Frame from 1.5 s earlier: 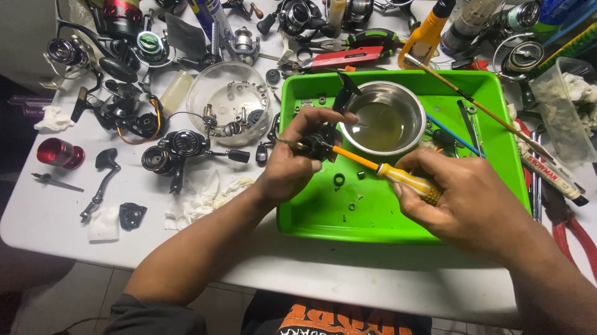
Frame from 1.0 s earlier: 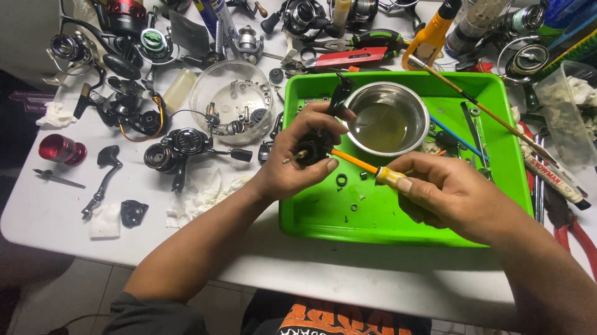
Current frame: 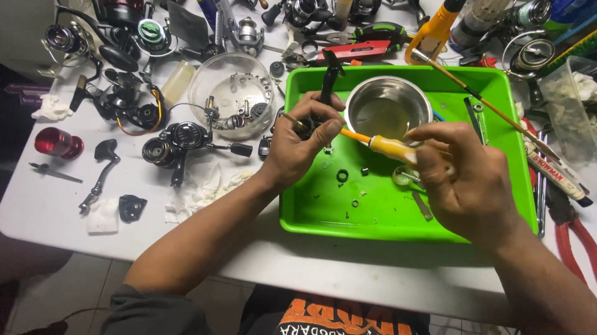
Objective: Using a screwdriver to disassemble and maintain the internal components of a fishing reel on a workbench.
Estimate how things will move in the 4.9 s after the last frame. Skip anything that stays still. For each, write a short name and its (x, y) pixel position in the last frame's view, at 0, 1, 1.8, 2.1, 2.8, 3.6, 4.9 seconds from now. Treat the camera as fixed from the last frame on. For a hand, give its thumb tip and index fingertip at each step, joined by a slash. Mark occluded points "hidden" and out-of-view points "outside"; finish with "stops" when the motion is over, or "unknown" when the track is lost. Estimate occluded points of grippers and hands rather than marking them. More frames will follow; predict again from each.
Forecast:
yellow and orange screwdriver: (384, 146) (393, 144) (396, 147) (401, 147) (417, 139) (403, 150) (394, 152)
black fishing reel body: (312, 124) (319, 129) (319, 132) (322, 136) (319, 135) (315, 136) (313, 128)
left hand: (338, 124)/(341, 123) (332, 120)/(343, 108) (336, 123)/(343, 108) (325, 124)/(344, 105) (300, 116)/(334, 105) (291, 119)/(329, 104) (330, 135)/(335, 105)
right hand: (420, 152)/(416, 137) (437, 146)/(432, 123) (419, 165)/(437, 124) (419, 164)/(441, 118) (439, 148)/(449, 136) (423, 155)/(430, 143) (409, 148)/(375, 137)

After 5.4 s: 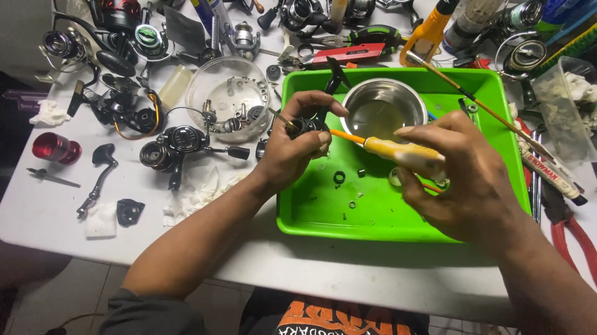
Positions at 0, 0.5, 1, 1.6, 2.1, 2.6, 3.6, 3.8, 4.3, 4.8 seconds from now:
yellow and orange screwdriver: (382, 148) (385, 149) (393, 145) (393, 146) (409, 151) (383, 159) (367, 170) (368, 173) (368, 170) (374, 170)
black fishing reel body: (309, 128) (310, 128) (312, 136) (315, 142) (315, 139) (316, 139) (307, 127) stops
left hand: (327, 135)/(329, 106) (327, 131)/(330, 105) (324, 126)/(334, 109) (316, 116)/(327, 128) (306, 111)/(326, 123) (309, 114)/(330, 128) (331, 124)/(320, 134) (334, 130)/(322, 135) (329, 123)/(319, 133) (338, 129)/(326, 136)
right hand: (399, 171)/(408, 133) (417, 155)/(402, 138) (410, 160)/(427, 111) (416, 157)/(428, 105) (427, 150)/(438, 143) (397, 162)/(407, 153) (379, 183)/(350, 168) (376, 200)/(374, 142) (371, 183)/(353, 167) (379, 178)/(357, 167)

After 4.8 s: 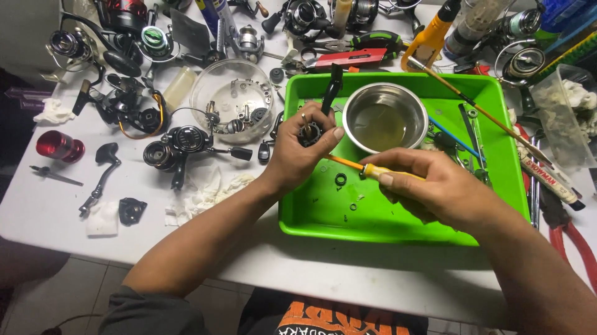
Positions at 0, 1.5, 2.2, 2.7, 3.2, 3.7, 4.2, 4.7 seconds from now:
yellow and orange screwdriver: (376, 172) (376, 172) (380, 161) (378, 155) (378, 157) (376, 155) (378, 159) (374, 165)
left hand: (341, 131)/(329, 138) (309, 129)/(326, 129) (299, 113)/(329, 127) (296, 110)/(326, 126) (299, 111)/(328, 127) (301, 111)/(330, 128) (331, 123)/(323, 123) (324, 125)/(321, 125)
right hand: (381, 180)/(359, 169) (380, 173)/(366, 177) (421, 134)/(387, 153) (402, 162)/(400, 135) (390, 177)/(408, 135) (397, 174)/(412, 130) (390, 177)/(401, 149) (386, 172)/(393, 158)

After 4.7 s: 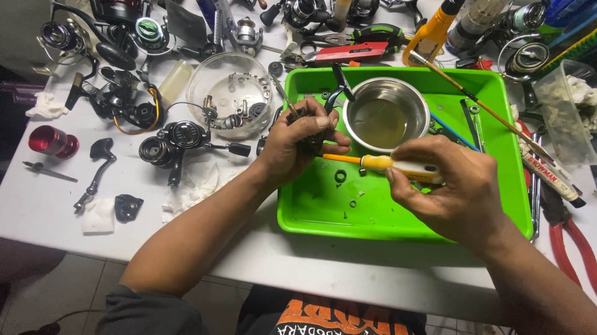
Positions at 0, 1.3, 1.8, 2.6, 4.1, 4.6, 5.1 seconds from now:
yellow and orange screwdriver: (377, 163) (366, 176) (369, 168) (369, 164) (368, 172) stops
left hand: (326, 121)/(323, 121) (327, 123)/(321, 124) (324, 119)/(318, 119) (325, 120)/(319, 118) (324, 112)/(317, 118) (303, 101)/(324, 119) (295, 99)/(327, 118)
right hand: (389, 170)/(397, 156) (374, 206)/(367, 150) (395, 184)/(382, 158) (386, 177)/(388, 145) (383, 194)/(382, 156) (388, 190)/(388, 148) (390, 183)/(393, 152)

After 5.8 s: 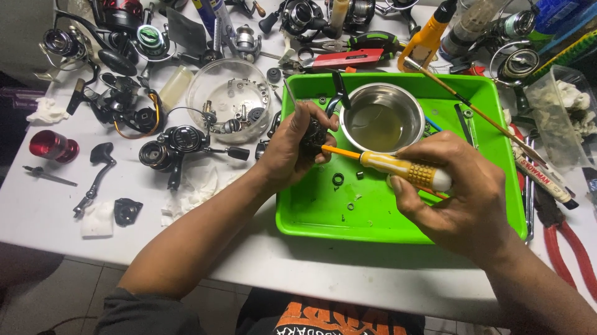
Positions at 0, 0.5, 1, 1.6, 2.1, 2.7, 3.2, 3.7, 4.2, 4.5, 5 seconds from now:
yellow and orange screwdriver: (377, 161) (375, 160) (375, 161) (368, 166) (381, 156) (381, 154) (367, 168) (371, 166) (398, 153) (391, 156) (386, 157)
left hand: (300, 107)/(324, 125) (302, 109)/(326, 126) (301, 110)/(323, 126) (298, 108)/(323, 126) (299, 108)/(325, 126) (303, 111)/(328, 128) (297, 105)/(324, 126) (300, 108)/(326, 127) (291, 106)/(324, 120) stops
right hand: (395, 175)/(405, 155) (393, 175)/(404, 156) (397, 172)/(401, 157) (394, 173)/(395, 160) (414, 155)/(415, 151) (416, 151)/(416, 148) (388, 194)/(386, 167) (396, 191)/(396, 151) (420, 163)/(430, 149) (410, 164)/(418, 150) (407, 167)/(412, 154)

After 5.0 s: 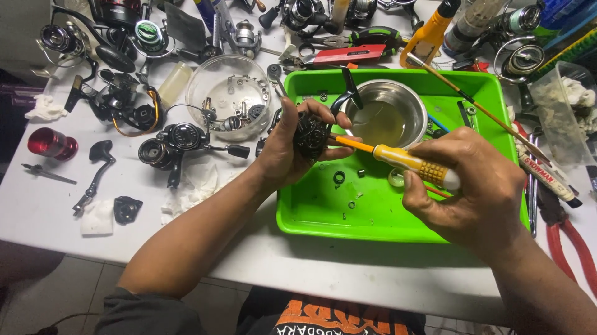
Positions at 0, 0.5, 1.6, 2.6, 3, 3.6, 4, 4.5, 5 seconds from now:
left hand: (288, 104)/(329, 119) (289, 105)/(330, 120) (295, 110)/(333, 123) (292, 106)/(331, 124) (298, 119)/(332, 130) (299, 123)/(332, 131) (303, 132)/(332, 135) (303, 125)/(320, 121) (301, 121)/(320, 119)
right hand: (410, 165)/(415, 153) (410, 166)/(417, 152) (403, 175)/(410, 143) (422, 172)/(410, 162) (410, 170)/(424, 153) (406, 169)/(417, 152) (403, 186)/(426, 143) (410, 172)/(439, 136) (409, 180)/(428, 125)

